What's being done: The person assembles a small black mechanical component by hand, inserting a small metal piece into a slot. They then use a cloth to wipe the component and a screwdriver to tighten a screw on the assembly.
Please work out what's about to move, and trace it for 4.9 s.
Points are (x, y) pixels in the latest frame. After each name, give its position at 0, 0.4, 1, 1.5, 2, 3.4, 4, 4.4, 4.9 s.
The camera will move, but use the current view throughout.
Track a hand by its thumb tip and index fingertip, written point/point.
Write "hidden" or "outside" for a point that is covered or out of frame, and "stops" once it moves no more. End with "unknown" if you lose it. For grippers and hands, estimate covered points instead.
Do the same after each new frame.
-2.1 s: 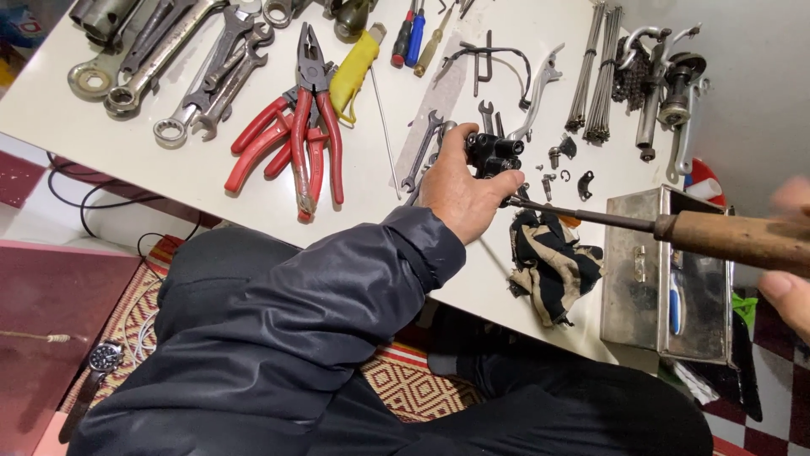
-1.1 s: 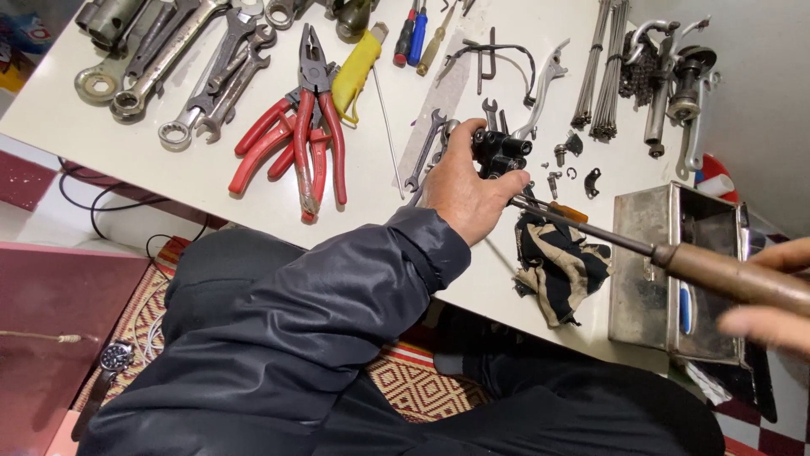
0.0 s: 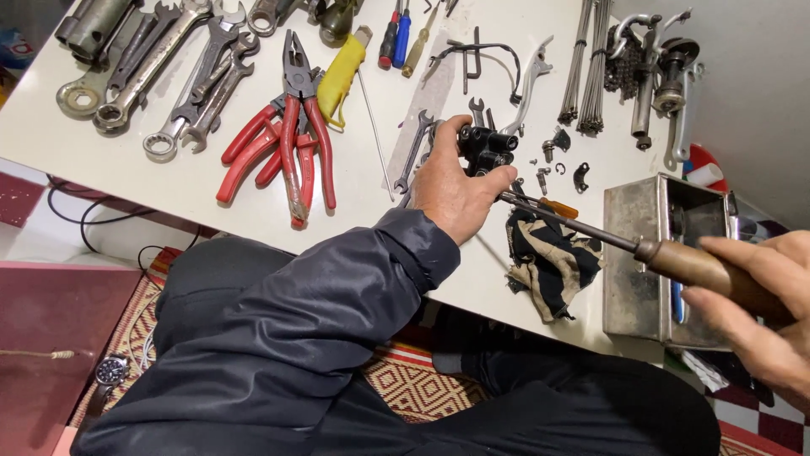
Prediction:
large wooden-handled screwdriver: (654, 253) (650, 257) (650, 258) (649, 260) (653, 252) (634, 271) (639, 269) (641, 265) (645, 266)
right hand: (697, 300)/(708, 237) (687, 309)/(716, 247) (694, 302)/(700, 246) (680, 304)/(696, 254) (695, 304)/(714, 240) (682, 282)/(657, 268) (683, 294)/(671, 265) (700, 279)/(682, 243) (696, 285)/(683, 242)

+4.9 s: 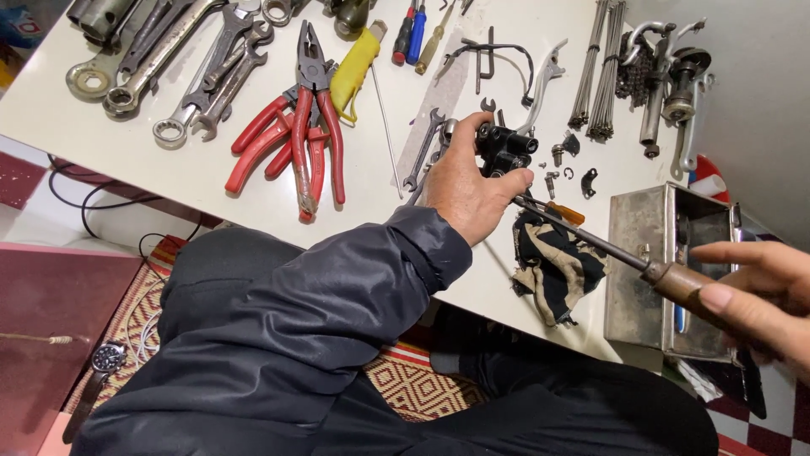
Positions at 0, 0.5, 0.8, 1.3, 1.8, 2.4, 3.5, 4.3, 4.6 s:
large wooden-handled screwdriver: (654, 272) (655, 271) (652, 273) (680, 261) (683, 249) (683, 246) (661, 262) stops
right hand: (707, 294)/(695, 250) (688, 312)/(705, 252) (704, 287)/(683, 267) (723, 311)/(735, 257) (729, 299)/(737, 248) (727, 304)/(742, 240) (715, 261)/(680, 267) (672, 312)/(706, 264) (713, 272)/(685, 261)

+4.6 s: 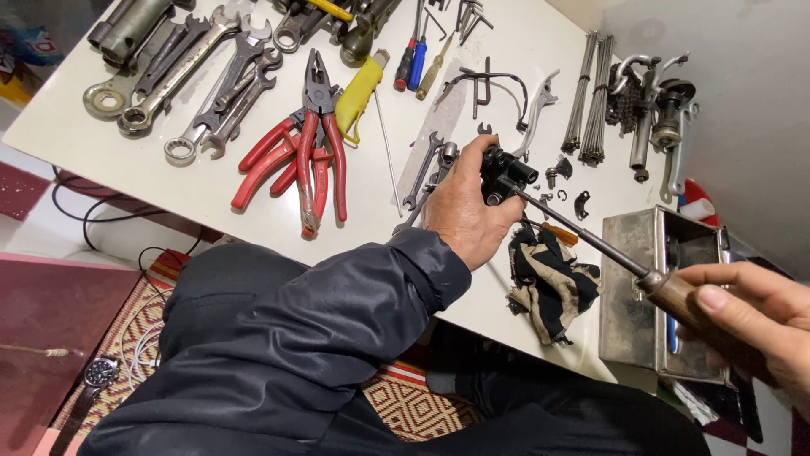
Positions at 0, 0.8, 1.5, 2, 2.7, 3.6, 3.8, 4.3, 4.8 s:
black mechanical component: (505, 175) (505, 167) (507, 168) (510, 162) (492, 155) (496, 154) (498, 154) (500, 162) (501, 161)
left hand: (518, 200)/(494, 138) (515, 191)/(498, 131) (517, 194)/(502, 132) (519, 188)/(503, 123) (518, 167)/(471, 130) (521, 175)/(482, 128) (522, 178)/(482, 127) (521, 187)/(486, 134) (523, 185)/(488, 132)
right hand: (701, 294)/(674, 283) (695, 297)/(649, 288) (687, 313)/(675, 268) (689, 302)/(661, 269) (674, 330)/(677, 281) (667, 331)/(677, 277) (673, 311)/(676, 279) (681, 302)/(661, 300) (660, 307)/(664, 286)

